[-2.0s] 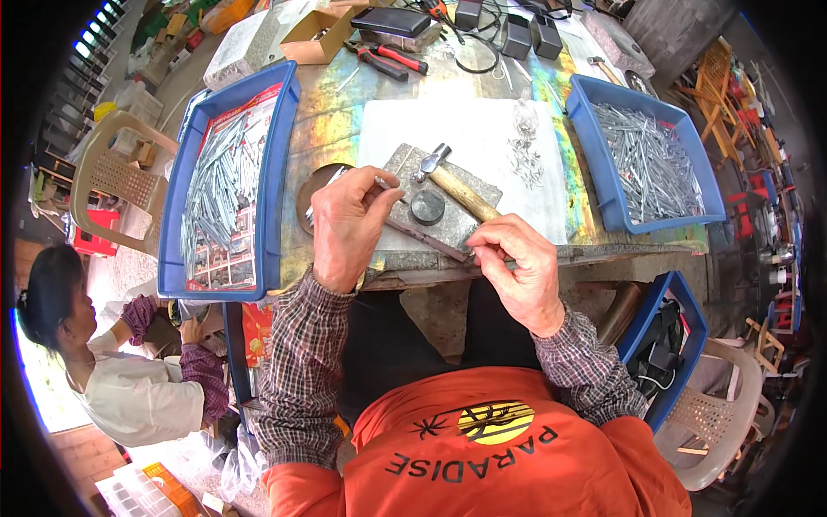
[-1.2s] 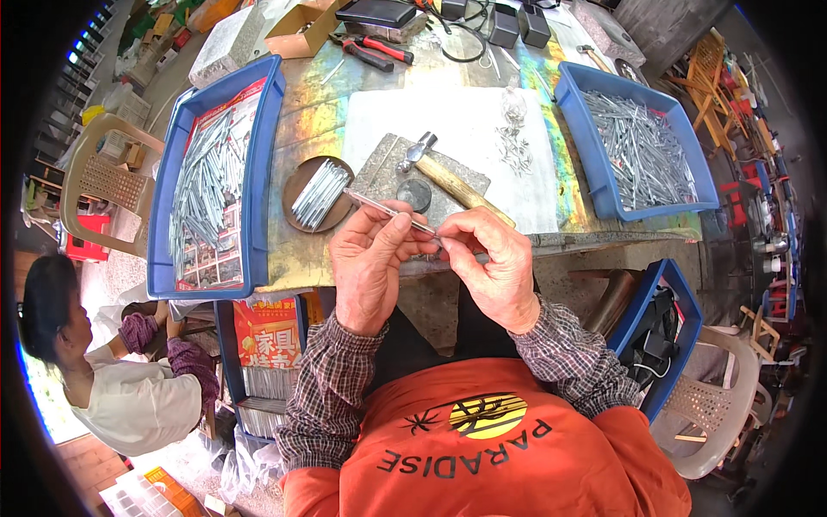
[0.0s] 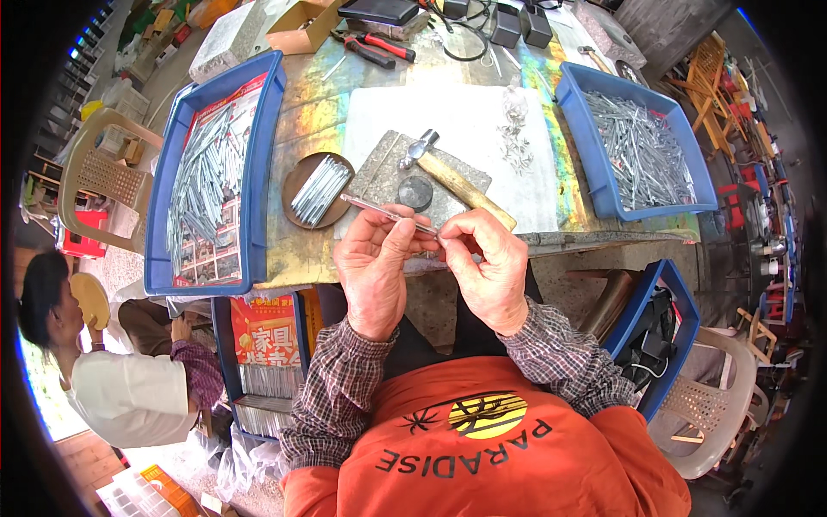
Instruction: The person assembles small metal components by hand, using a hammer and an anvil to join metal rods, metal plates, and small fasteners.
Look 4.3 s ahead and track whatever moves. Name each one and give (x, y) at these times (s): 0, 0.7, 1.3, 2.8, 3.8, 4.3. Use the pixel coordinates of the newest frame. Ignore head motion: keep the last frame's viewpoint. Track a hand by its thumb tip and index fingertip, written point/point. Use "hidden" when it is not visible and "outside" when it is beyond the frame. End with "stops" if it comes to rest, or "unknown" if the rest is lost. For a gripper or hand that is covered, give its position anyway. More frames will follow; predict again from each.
wooden-handled hammer: (454, 182) (454, 182) (454, 182) (454, 182) (483, 171) (468, 205)
thin silver metal rod: (389, 213) (379, 211) (377, 172) (418, 201) (428, 203) (428, 201)
left hand: (405, 222)/(406, 209) (394, 218)/(395, 208) (394, 181)/(394, 176) (403, 198)/(408, 178) (408, 193)/(406, 181) (408, 193)/(405, 183)
right hand: (444, 239)/(447, 232) (431, 231)/(436, 229) (460, 222)/(466, 219) (424, 237)/(422, 219) (505, 218)/(517, 185) (499, 242)/(509, 215)

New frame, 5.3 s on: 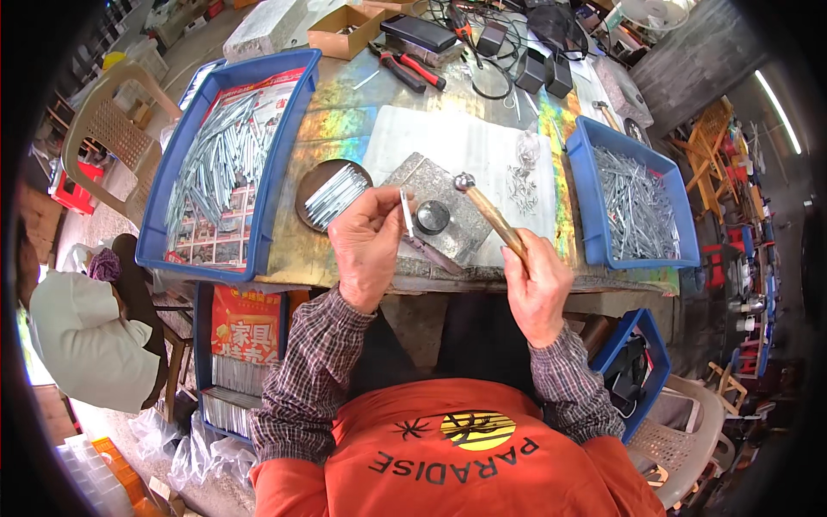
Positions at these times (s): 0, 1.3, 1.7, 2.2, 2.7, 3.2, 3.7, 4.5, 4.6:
wooden-handled hammer: (494, 220) (472, 218) stops
thin silver metal rod: (407, 215) (419, 268) hidden hidden hidden hidden hidden hidden hidden
thin silver metal rod: hidden hidden hidden hidden hidden hidden (245, 158) (393, 184) (399, 193)
left hand: (409, 203)/(407, 194) (412, 281)/(418, 266) (330, 220)/(331, 211) (318, 210)/(323, 197) (256, 189)/(252, 192) (259, 196)/(248, 198) (244, 158)/(246, 146) (399, 198)/(398, 187) (399, 203)/(398, 190)
right hand: (508, 250)/(518, 230) (436, 255)/(430, 260) (447, 271)/(443, 252) (461, 274)/(454, 266) (465, 268)/(459, 262) (470, 272)/(465, 265) (549, 229)/(549, 224) (536, 221)/(538, 216) (539, 224)/(542, 219)

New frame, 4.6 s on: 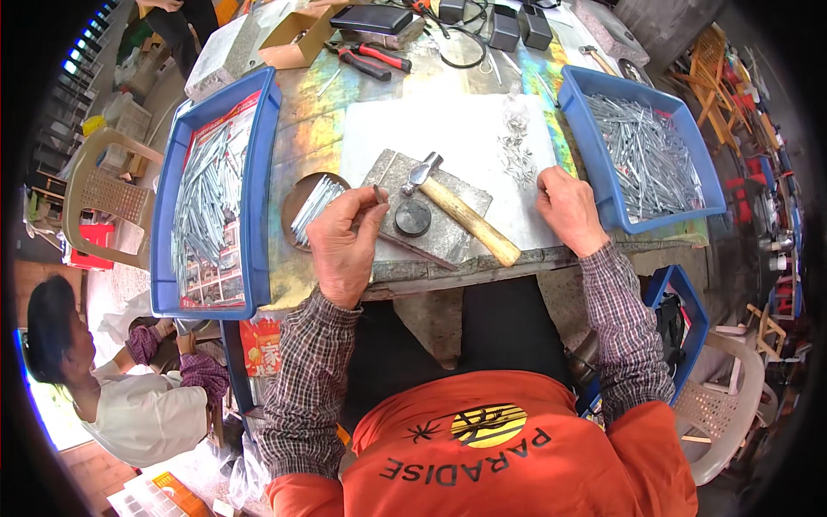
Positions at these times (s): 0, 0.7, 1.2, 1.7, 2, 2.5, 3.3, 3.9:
thin silver metal rod: (379, 195) (374, 216) (390, 236) (391, 239) (388, 240) (383, 239) (375, 195) (405, 203)
left hand: (381, 206)/(377, 192) (387, 225)/(389, 212) (401, 247)/(404, 230) (402, 247)/(404, 233) (404, 249)/(400, 234) (397, 246)/(394, 233) (392, 204)/(391, 196) (402, 217)/(398, 200)
right hand: (544, 193)/(547, 188) (502, 233)/(492, 230) (446, 256)/(446, 254) (449, 257)/(453, 260) (449, 254)/(451, 258) (440, 250)/(446, 250) (471, 241)/(475, 239) (396, 216)/(393, 189)

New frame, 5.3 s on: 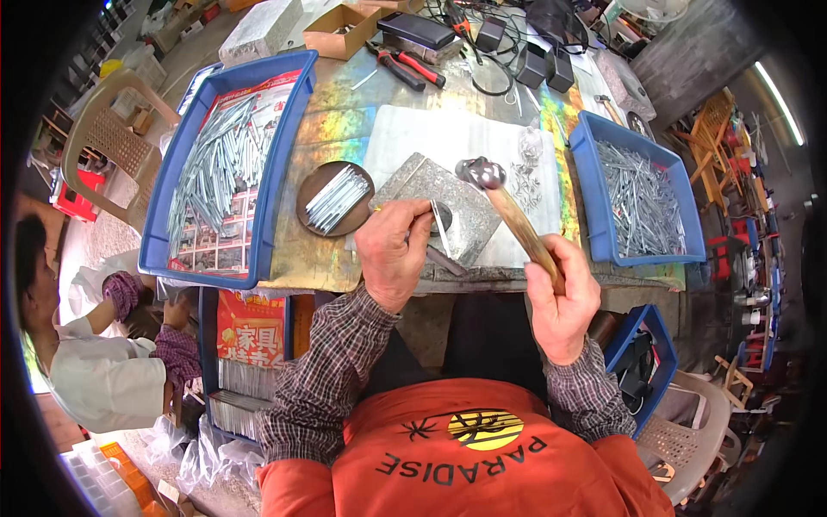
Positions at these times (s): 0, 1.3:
thin silver metal rod: (441, 227) (417, 212)
left hand: (424, 214)/(426, 201) (410, 200)/(412, 191)

